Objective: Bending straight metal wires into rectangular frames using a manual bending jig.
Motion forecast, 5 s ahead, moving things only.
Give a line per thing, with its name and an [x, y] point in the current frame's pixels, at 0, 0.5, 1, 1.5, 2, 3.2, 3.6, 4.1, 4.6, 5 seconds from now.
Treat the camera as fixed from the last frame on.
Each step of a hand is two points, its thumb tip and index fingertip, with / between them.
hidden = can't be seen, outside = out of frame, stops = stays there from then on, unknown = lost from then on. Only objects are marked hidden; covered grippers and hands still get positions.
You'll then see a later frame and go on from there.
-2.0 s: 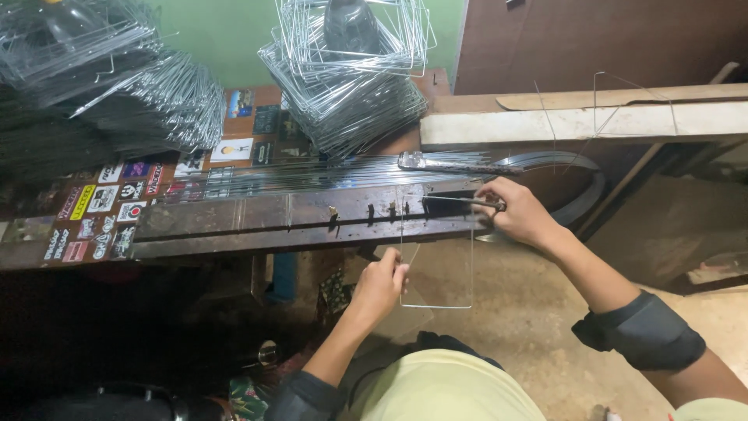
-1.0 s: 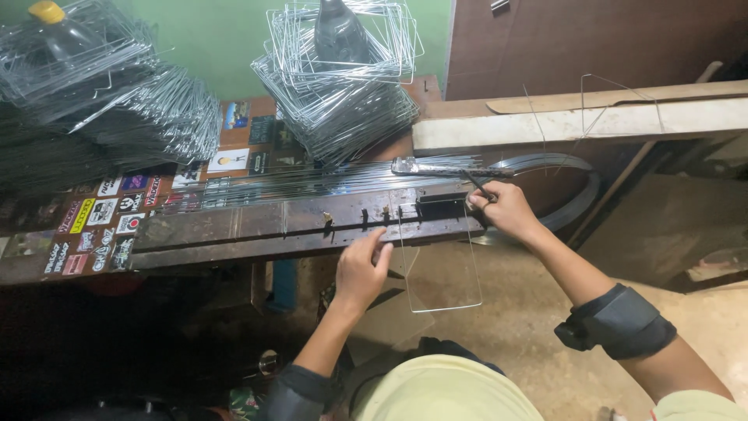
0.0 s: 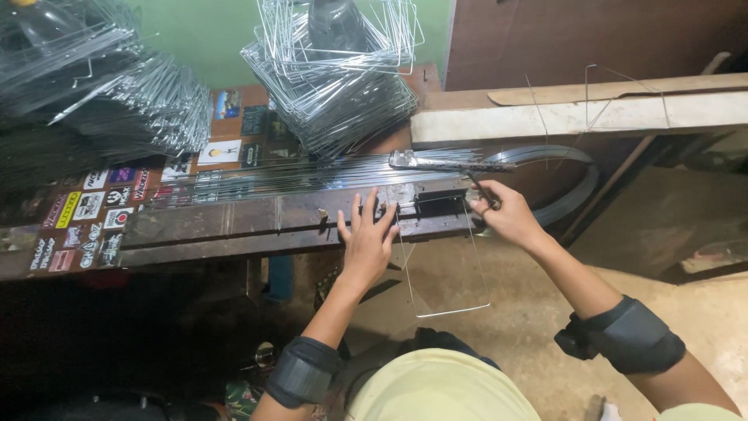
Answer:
thin metal bending rod: [483, 192] [474, 205] [472, 217] [483, 215] [474, 214] [499, 173] [482, 178] [480, 178] [480, 179] [474, 178]
right hand: [473, 204]/[472, 190] [474, 212]/[470, 193] [469, 230]/[472, 215] [469, 232]/[468, 222] [466, 224]/[473, 193] [508, 176]/[517, 163] [495, 170]/[502, 164] [499, 165]/[508, 155] [501, 159]/[506, 152] [490, 155]/[487, 153]

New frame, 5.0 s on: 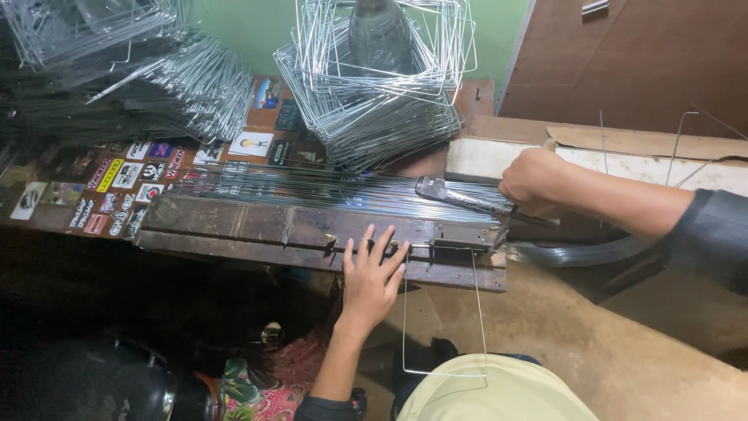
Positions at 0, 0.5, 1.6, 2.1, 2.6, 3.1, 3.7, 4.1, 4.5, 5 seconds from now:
rectangular bent wire frame: [444, 310] [444, 307] [443, 298] [443, 299] [442, 298] [438, 298] [429, 299] [428, 302] stops
thin metal bending rod: [508, 220] [499, 215] [506, 222] [508, 222] [515, 224] [519, 227] [518, 233] [522, 241] [522, 243] [524, 252]
left hand: [403, 269]/[407, 245] [402, 266]/[406, 241] [403, 260]/[408, 236] [404, 260]/[408, 234] [404, 260]/[408, 234] [402, 259]/[407, 234] [393, 263]/[399, 238] stops
right hand: [534, 198]/[531, 194] [516, 190]/[506, 191] [541, 196]/[543, 195] [544, 202]/[546, 200] [551, 221]/[557, 212] [558, 231]/[564, 223] [553, 245]/[559, 233] [559, 261]/[561, 245] [555, 271]/[560, 257] [548, 289]/[556, 274]

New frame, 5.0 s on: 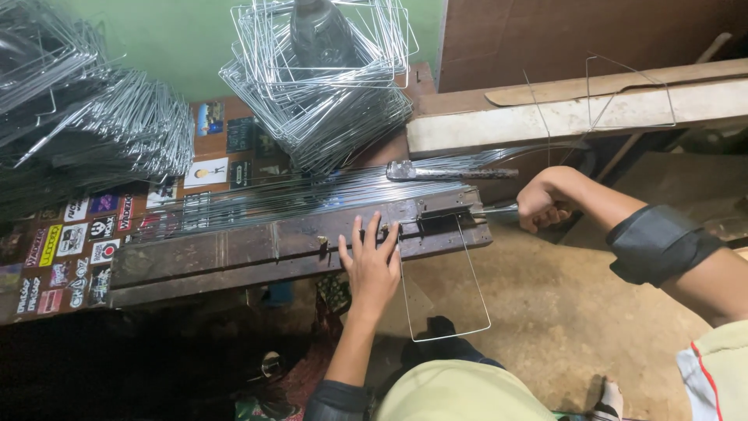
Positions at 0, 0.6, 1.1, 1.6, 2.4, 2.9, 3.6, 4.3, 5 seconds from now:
rectangular bent wire frame: [441, 277] [439, 279] [437, 277] [434, 279] [434, 283] [437, 287] [440, 283] [439, 284] [448, 244]
thin metal bending rod: [506, 209] [506, 220] [506, 224] [502, 223] [476, 264] [481, 255] [500, 251] [495, 243] [506, 212]
left hand: [397, 252]/[397, 226] [394, 255]/[396, 228] [393, 254]/[395, 227] [390, 256]/[391, 229] [402, 285]/[395, 278] [402, 281]/[407, 281] [386, 270]/[396, 269] [378, 258]/[385, 264] [385, 209]/[392, 217]
right hand: [535, 235]/[538, 219] [524, 256]/[535, 236] [518, 259]/[531, 245] [518, 236]/[531, 232] [463, 274]/[462, 281] [464, 273]/[456, 270] [474, 264]/[465, 268] [472, 255]/[465, 256] [477, 225]/[469, 226]

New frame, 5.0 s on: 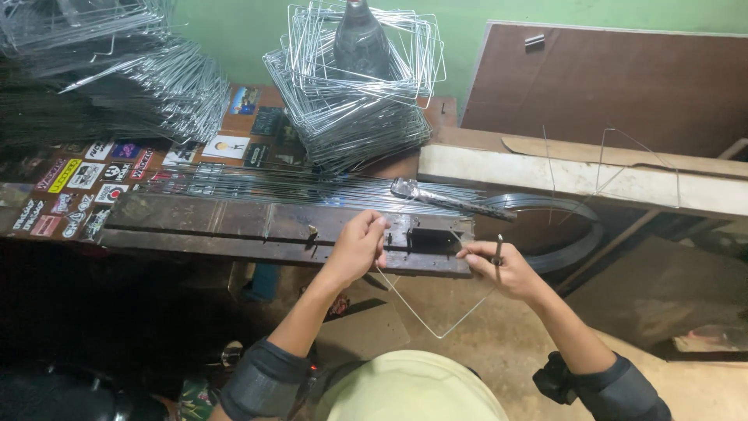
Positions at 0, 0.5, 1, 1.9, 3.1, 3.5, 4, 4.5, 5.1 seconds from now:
rectangular bent wire frame: [435, 269] [425, 253] [415, 257] [417, 252] [411, 232] [413, 224] [415, 222] [412, 245] [427, 284]
thin metal bending rod: [498, 254] [488, 245] [494, 242] [489, 243] [498, 243] [502, 229] [518, 206] [497, 218] [465, 233]
left hand: [384, 220]/[389, 230] [372, 216]/[381, 223] [358, 224]/[365, 232] [363, 219]/[370, 225] [343, 211]/[353, 217] [346, 217]/[357, 212] [334, 220]/[345, 218] [353, 225]/[363, 222] [374, 241]/[388, 239]
right hand: [468, 259]/[460, 259] [465, 251]/[459, 252] [464, 253]/[459, 256] [466, 253]/[462, 259] [471, 252]/[461, 248] [474, 237]/[466, 229] [487, 218]/[480, 225] [471, 231]/[462, 238] [447, 254]/[439, 256]

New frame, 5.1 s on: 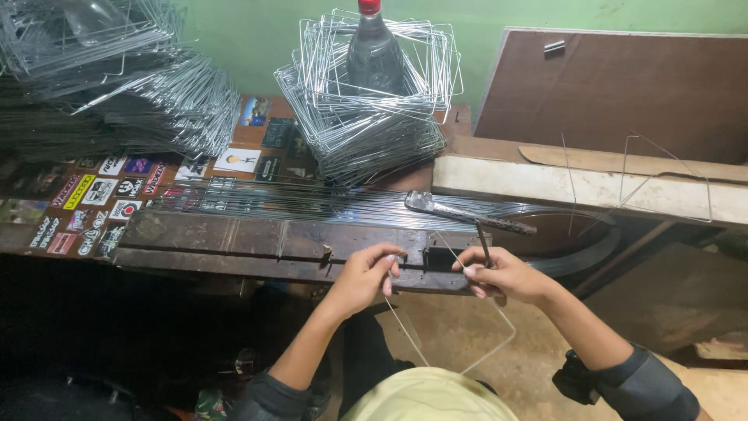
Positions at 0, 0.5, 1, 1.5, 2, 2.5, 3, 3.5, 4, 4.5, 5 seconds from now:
rectangular bent wire frame: [446, 304] [428, 294] [441, 298] [424, 245] [433, 202] [427, 194] [426, 193] [408, 164] [384, 51] [386, 50] [392, 56]
thin metal bending rod: [485, 250] [502, 249] [486, 248] [515, 234] [558, 164] [536, 154] [533, 153] [524, 147] [491, 144] [459, 215] [444, 222]
left hand: [391, 258]/[405, 255] [367, 250]/[379, 247] [380, 249]/[392, 247] [356, 223]/[368, 218] [353, 208]/[360, 207] [351, 193]/[361, 188] [352, 194]/[363, 189] [333, 177]/[343, 171] [310, 78]/[318, 74] [310, 52]/[316, 48] [326, 76]/[307, 43]
right hand: [467, 273]/[458, 273] [480, 267]/[479, 265] [469, 265]/[459, 262] [493, 257]/[477, 248] [523, 190]/[514, 185] [507, 179]/[495, 172] [503, 179]/[492, 174] [498, 170]/[482, 157] [471, 169]/[463, 159] [447, 221]/[453, 206] [439, 224]/[454, 214]

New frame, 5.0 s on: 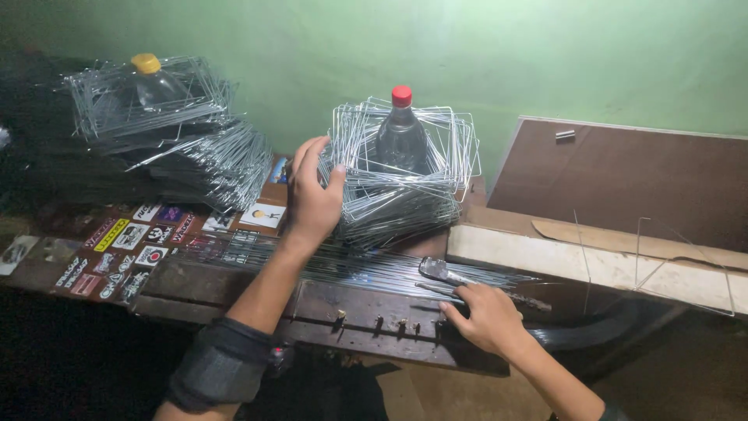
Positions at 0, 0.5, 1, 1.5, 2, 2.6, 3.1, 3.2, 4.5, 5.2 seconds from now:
left hand: [340, 167]/[325, 139] [375, 276]/[370, 271] [353, 286]/[351, 280] [344, 281]/[346, 275] [345, 284]/[347, 277] [343, 286]/[347, 280] [347, 280]/[352, 279] [351, 280]/[355, 278] [357, 279]/[364, 278] [354, 278]/[355, 281]

